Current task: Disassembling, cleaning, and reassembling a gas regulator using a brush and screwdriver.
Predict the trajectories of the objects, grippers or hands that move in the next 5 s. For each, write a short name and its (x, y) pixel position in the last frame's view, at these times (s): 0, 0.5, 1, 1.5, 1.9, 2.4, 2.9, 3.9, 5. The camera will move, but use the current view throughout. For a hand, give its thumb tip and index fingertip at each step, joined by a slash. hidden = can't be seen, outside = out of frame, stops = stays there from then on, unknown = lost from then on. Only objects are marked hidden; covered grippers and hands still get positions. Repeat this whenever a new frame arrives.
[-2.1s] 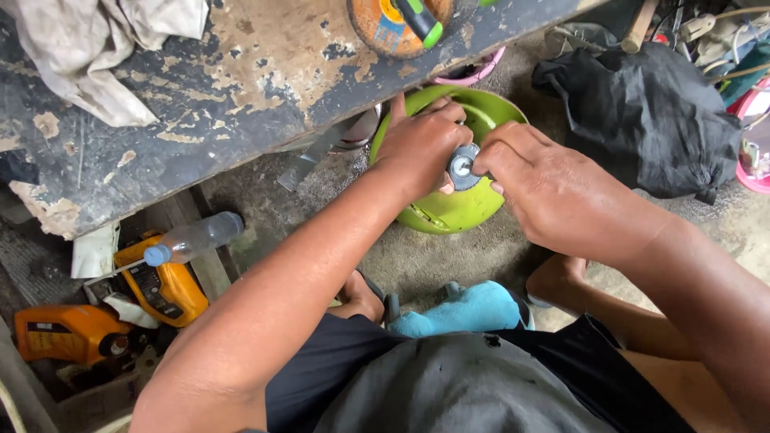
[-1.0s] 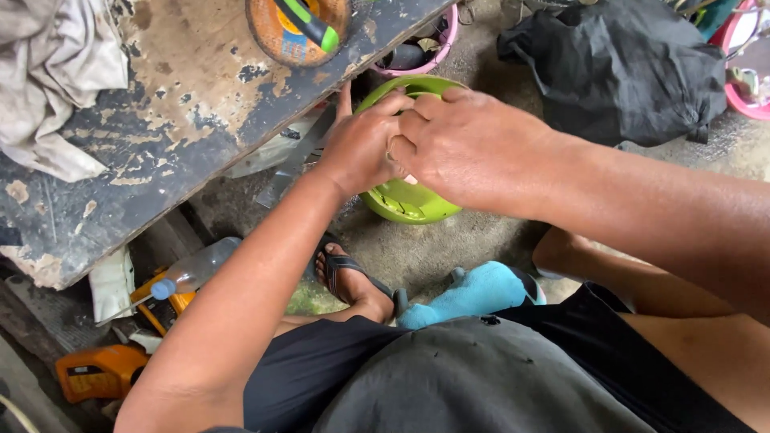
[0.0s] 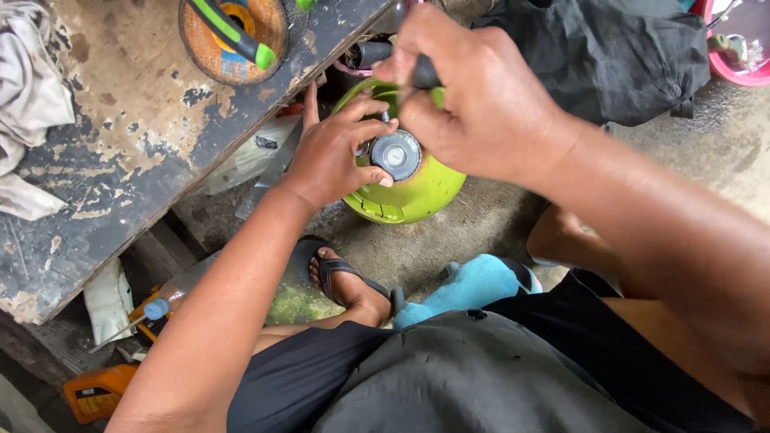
grey gas regulator with gauge: (395, 155) (397, 156) (396, 152) (395, 153) (393, 155) (396, 157) (388, 149) (393, 208) (390, 196)
black-handled screwdriver: (422, 72) (424, 131) (425, 166) (425, 189) (419, 192) (420, 195) (417, 196) (456, 261) (505, 203)
left hand: (389, 181)/(396, 133) (390, 181)/(395, 107) (389, 182)/(392, 124) (389, 182)/(394, 122) (390, 183)/(396, 117) (380, 181)/(391, 82) (386, 182)/(393, 104) (392, 221)/(342, 149) (395, 212)/(352, 163)
right hand: (412, 96)/(407, 90) (416, 168)/(412, 134) (422, 125)/(418, 145) (423, 138)/(411, 132) (418, 140)/(411, 134) (418, 135)/(409, 129) (411, 142)/(406, 122) (425, 194)/(417, 173) (496, 206)/(498, 158)

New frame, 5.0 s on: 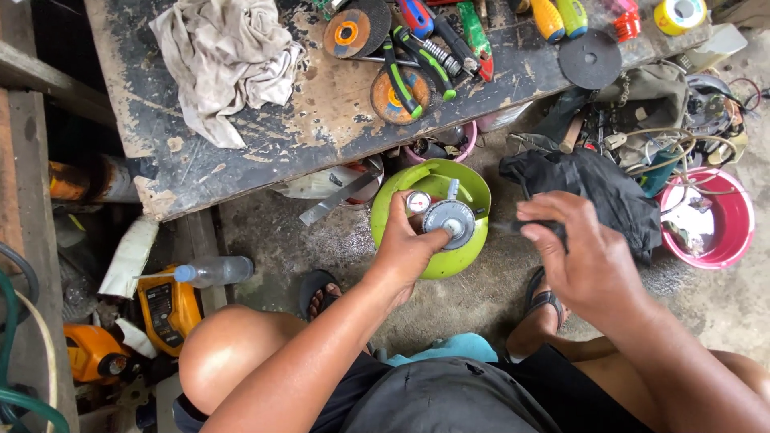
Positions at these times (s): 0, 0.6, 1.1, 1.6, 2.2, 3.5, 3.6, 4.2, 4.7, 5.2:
grey gas regulator with gauge: (448, 223) (452, 214) (450, 214) (419, 179) (424, 190) (422, 195) (421, 195) (424, 201) stops
black-handled screwdriver: (538, 227) (498, 229) (492, 230) (471, 225) (470, 239) (464, 233) stops
left hand: (450, 232)/(427, 195) (460, 231)/(440, 198) (460, 231)/(445, 199) (420, 208)/(420, 172) (424, 216)/(423, 180) (426, 216)/(411, 183) (424, 216)/(409, 184) (430, 219)/(414, 188) (430, 223)/(411, 191) (430, 223)/(413, 194)
right hand: (531, 228)/(539, 199) (513, 243)/(513, 222) (513, 250)/(507, 237) (474, 237)/(475, 221) (463, 246)/(473, 231) (469, 238)/(465, 234) (468, 237)/(468, 230) (469, 238)/(474, 228) (467, 240)/(471, 243) (473, 243)/(477, 250)

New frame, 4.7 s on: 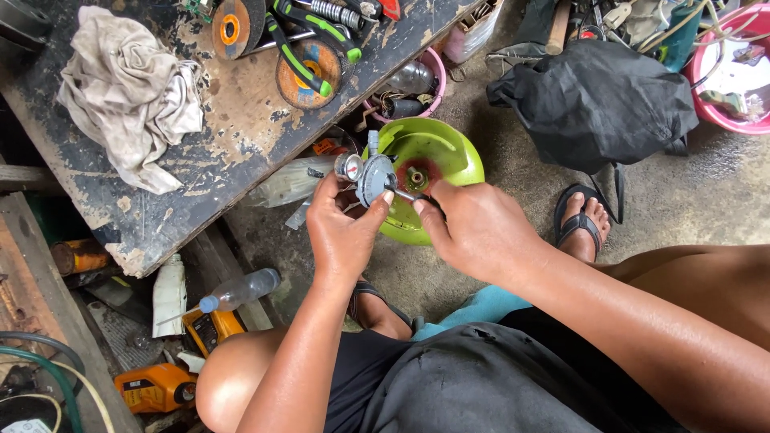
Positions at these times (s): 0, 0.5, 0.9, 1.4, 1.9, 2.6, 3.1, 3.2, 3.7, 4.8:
black-handled screwdriver: (428, 203) (424, 198) (418, 200) (413, 196) (430, 200) stops

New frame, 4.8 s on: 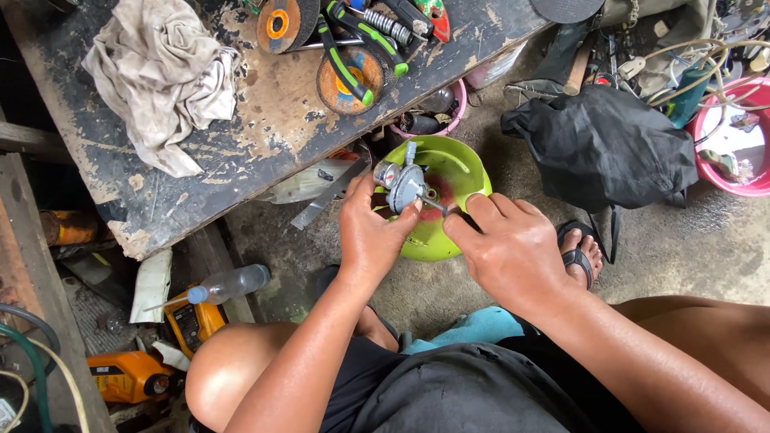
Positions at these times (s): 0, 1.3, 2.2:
grey gas regulator with gauge: (404, 188) (429, 195) (431, 192)
black-handled screwdriver: (454, 213) (475, 207) (467, 198)
left hand: (415, 205)/(392, 181) (434, 198)/(420, 183) (430, 192)/(409, 172)
right hand: (464, 223)/(456, 225) (466, 210)/(466, 201) (447, 197)/(443, 194)

